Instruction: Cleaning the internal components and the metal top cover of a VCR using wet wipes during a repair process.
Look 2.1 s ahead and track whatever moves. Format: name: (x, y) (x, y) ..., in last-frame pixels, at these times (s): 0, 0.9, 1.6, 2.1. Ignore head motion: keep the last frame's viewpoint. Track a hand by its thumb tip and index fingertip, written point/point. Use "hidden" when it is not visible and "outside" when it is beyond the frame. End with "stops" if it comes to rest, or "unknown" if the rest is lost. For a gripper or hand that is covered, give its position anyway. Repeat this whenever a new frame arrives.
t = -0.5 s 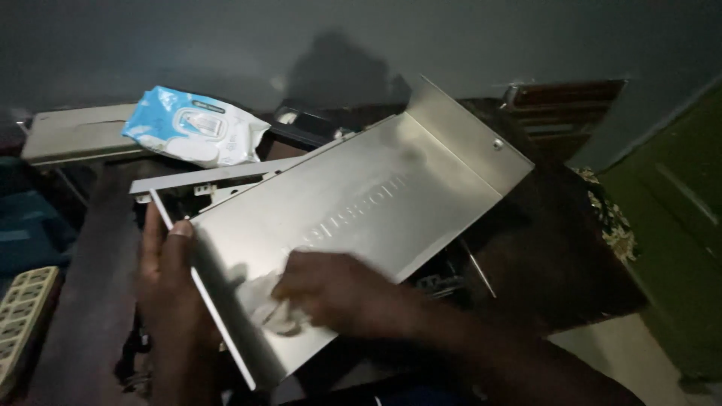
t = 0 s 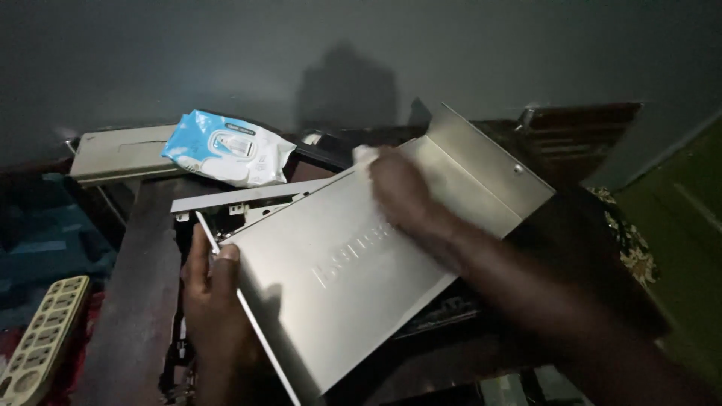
crumpled white wet wipe: (365, 158) (397, 235) (551, 259) hidden
left hand: (230, 251)/(201, 225) (232, 265)/(213, 232) (405, 331)/(404, 309) (390, 342)/(395, 327)
right hand: (367, 166)/(371, 173) (424, 230)/(413, 218) (557, 258)/(549, 247) (521, 190)/(524, 217)

